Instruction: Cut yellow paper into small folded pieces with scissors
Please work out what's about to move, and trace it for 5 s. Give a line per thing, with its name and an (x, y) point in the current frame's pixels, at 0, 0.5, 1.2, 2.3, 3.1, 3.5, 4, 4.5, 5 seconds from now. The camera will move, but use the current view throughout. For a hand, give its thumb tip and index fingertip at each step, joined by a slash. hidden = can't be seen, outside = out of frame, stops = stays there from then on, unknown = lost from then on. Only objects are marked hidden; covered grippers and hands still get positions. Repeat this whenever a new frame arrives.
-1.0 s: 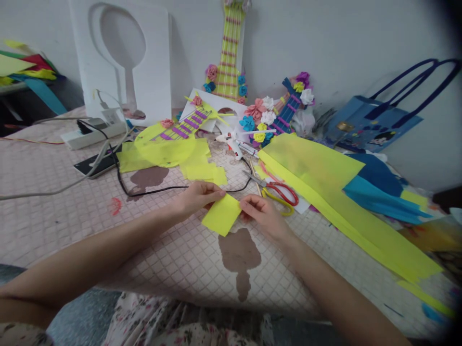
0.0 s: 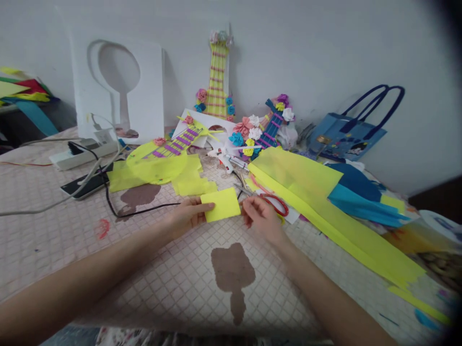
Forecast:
red and yellow handled scissors: (267, 200) (264, 200) (249, 205) (236, 214) (240, 210) (240, 211) (240, 214) (225, 237) (225, 235)
small folded yellow paper: (220, 205) (217, 202) (218, 207) (208, 232) (209, 222) (211, 223) (203, 208) (189, 189) (188, 189)
left hand: (217, 206)/(219, 203) (212, 200)/(212, 198) (213, 201)/(214, 202) (221, 228)/(214, 228) (219, 215)/(209, 208) (218, 220)/(220, 219) (211, 202)/(210, 202) (196, 180)/(192, 180) (195, 180)/(190, 179)
right hand: (245, 204)/(244, 208) (266, 209)/(271, 206) (233, 216)/(234, 208) (222, 227)/(230, 221) (227, 217)/(231, 217) (226, 221)/(233, 217) (238, 214)/(227, 219) (239, 225)/(210, 257) (239, 223)/(210, 252)

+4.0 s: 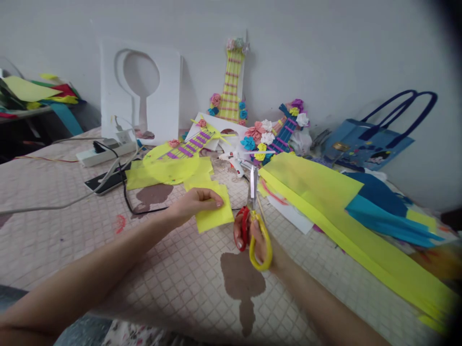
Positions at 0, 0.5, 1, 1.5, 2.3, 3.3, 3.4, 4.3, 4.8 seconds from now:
red and yellow handled scissors: (253, 220) (238, 243) (238, 240) (239, 239) (239, 242) stops
small folded yellow paper: (215, 211) (202, 191) (201, 191) (205, 193) (205, 198) (204, 199) (203, 199) (201, 198) (203, 202)
left hand: (224, 206)/(222, 206) (209, 183)/(204, 183) (208, 183)/(203, 182) (212, 188)/(205, 180) (213, 193)/(214, 181) (212, 193)/(213, 182) (211, 193)/(213, 182) (209, 191)/(211, 181) (211, 196)/(214, 183)
right hand: (251, 220)/(238, 224) (252, 231)/(221, 262) (252, 229)/(222, 256) (252, 230)/(223, 255) (257, 230)/(228, 262) (258, 232)/(231, 265) (258, 232)/(233, 263) (255, 234)/(237, 262) (257, 234)/(234, 270)

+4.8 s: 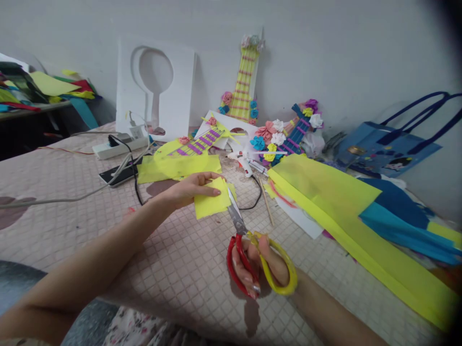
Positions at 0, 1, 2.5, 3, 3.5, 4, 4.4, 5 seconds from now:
red and yellow handled scissors: (249, 243) (249, 242) (249, 241) (250, 241) (249, 241) (250, 240) (259, 229) (262, 222)
left hand: (221, 194)/(224, 181) (220, 194)/(224, 182) (222, 201)/(225, 188) (225, 206)/(228, 192) (225, 206)/(228, 193) (225, 207)/(227, 194) (218, 183)/(210, 186) (217, 186)/(214, 178)
right hand: (267, 236)/(241, 270) (264, 236)/(243, 261) (263, 234)/(244, 261) (264, 233)/(241, 262) (260, 234)/(241, 260) (260, 232)/(241, 258) (270, 220)/(249, 242) (272, 215)/(251, 233)

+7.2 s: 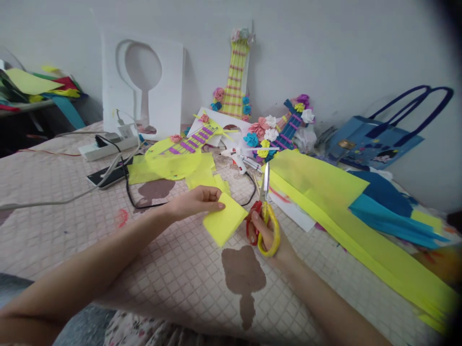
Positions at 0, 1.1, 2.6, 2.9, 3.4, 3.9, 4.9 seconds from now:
red and yellow handled scissors: (263, 212) (259, 211) (256, 222) (248, 229) stops
small folded yellow paper: (224, 220) (233, 205) (217, 185) (212, 179) (210, 179) (211, 180) (217, 184)
left hand: (226, 207)/(222, 209) (233, 205)/(233, 205) (212, 184)/(216, 180) (207, 179)/(211, 175) (205, 177)/(209, 174) (207, 178)/(210, 175) (216, 189)/(218, 178)
right hand: (252, 214)/(250, 222) (240, 217)/(245, 217) (272, 211)/(243, 234) (263, 216)/(237, 245) (258, 219)/(232, 249) (258, 218)/(232, 247) (259, 218)/(236, 243)

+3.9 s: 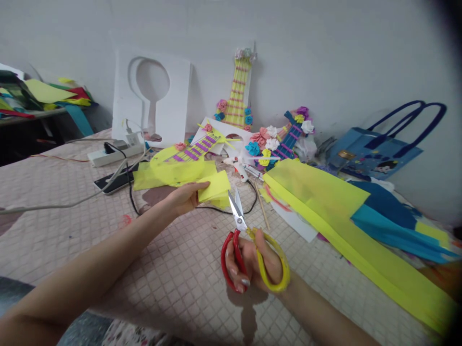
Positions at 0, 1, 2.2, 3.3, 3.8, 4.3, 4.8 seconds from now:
red and yellow handled scissors: (247, 239) (249, 237) (251, 237) (252, 236) (251, 235) (253, 233) (265, 222)
small folded yellow paper: (214, 187) (220, 192) (222, 197) (223, 201) (223, 201) (222, 203) (230, 220)
left hand: (210, 186)/(213, 183) (219, 197)/(221, 186) (222, 202)/(224, 191) (223, 206)/(224, 194) (222, 206)/(222, 194) (222, 207)/(224, 195) (231, 214)/(232, 208)
right hand: (260, 227)/(235, 256) (261, 227)/(238, 252) (264, 227)/(239, 252) (263, 226)/(240, 249) (262, 225)/(242, 249) (264, 225)/(244, 245) (248, 226)/(254, 228)

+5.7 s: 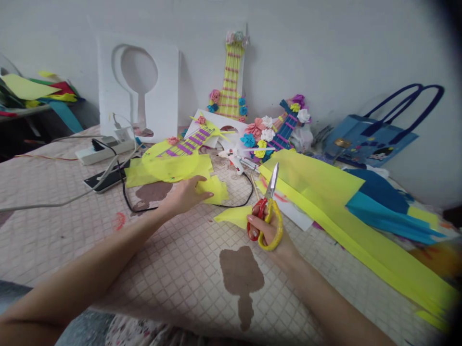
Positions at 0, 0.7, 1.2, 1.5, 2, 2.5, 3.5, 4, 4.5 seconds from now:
red and yellow handled scissors: (267, 210) (261, 212) (259, 214) (254, 216) (259, 213) stops
small folded yellow paper: (234, 216) (229, 232) (230, 216) (228, 227) (229, 216) (230, 221) (226, 214) stops
left hand: (211, 194)/(207, 182) (231, 228)/(238, 222) (229, 211)/(232, 205) (231, 219)/(232, 214) (231, 210)/(227, 211) (230, 210)/(219, 214) (224, 202)/(214, 206) stops
right hand: (249, 216)/(256, 214) (246, 222)/(249, 221) (239, 223)/(243, 221) (241, 225)/(243, 225) (242, 220)/(248, 221) (244, 218)/(250, 220) (242, 220)/(250, 217) stops

